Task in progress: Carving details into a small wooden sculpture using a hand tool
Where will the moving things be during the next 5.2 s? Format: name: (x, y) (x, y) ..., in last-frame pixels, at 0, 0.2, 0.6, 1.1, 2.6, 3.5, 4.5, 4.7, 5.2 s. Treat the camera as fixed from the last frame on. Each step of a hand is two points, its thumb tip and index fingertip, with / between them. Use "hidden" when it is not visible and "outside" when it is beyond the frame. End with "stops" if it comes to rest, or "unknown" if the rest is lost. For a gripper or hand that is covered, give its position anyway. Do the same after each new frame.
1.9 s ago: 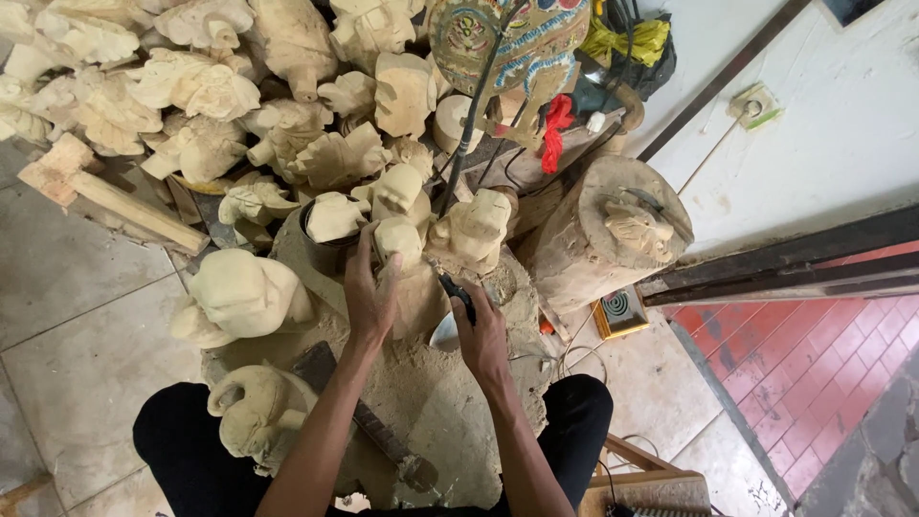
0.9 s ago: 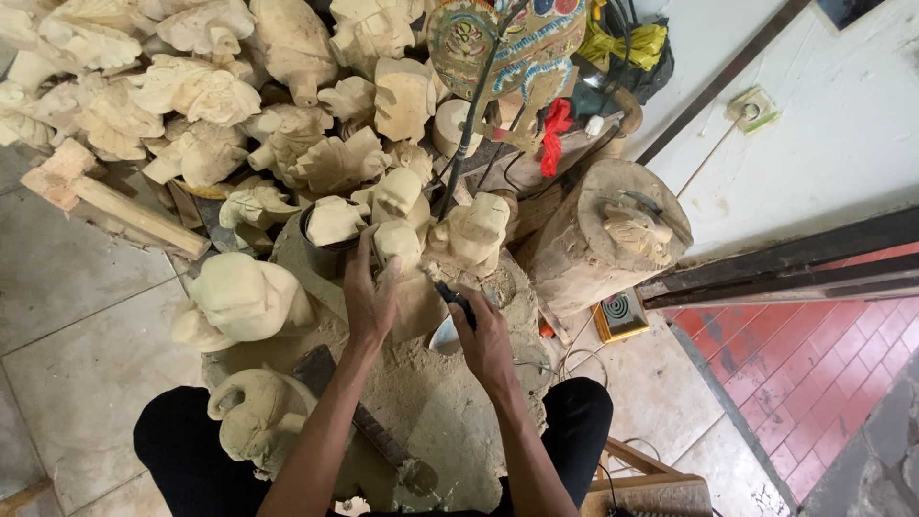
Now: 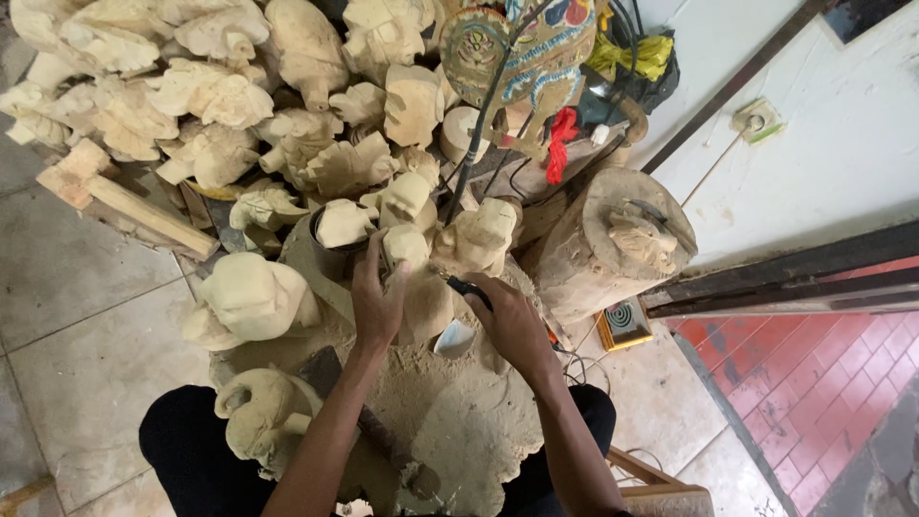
black-handled carving tool: (464, 287) (465, 288) (466, 285) (461, 288) (458, 277) (453, 279) (459, 268) (457, 268) (457, 278)

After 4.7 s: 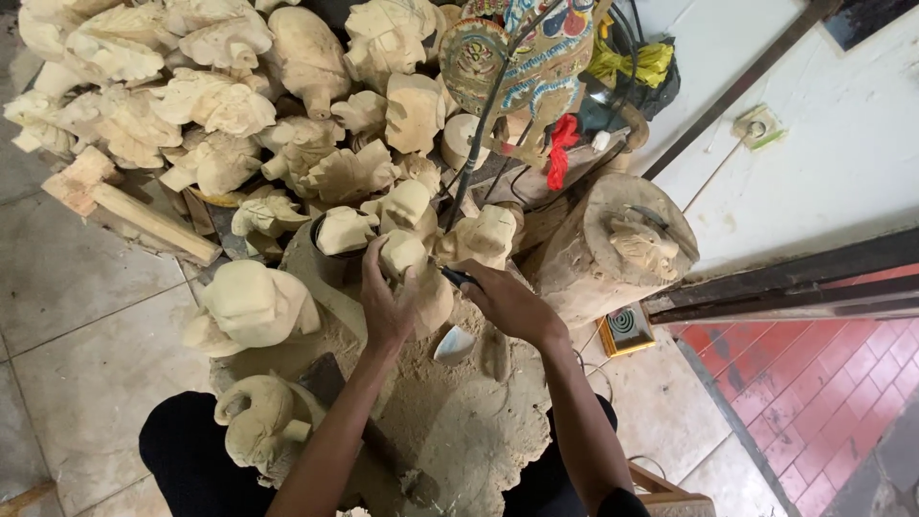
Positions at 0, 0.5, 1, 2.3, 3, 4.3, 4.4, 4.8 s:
right hand: (462, 284)/(451, 273) (456, 293)/(446, 280) (461, 295)/(450, 281) (464, 295)/(455, 281) (454, 287)/(452, 278) (450, 304)/(446, 295) (450, 300)/(445, 291) (453, 294)/(451, 289)

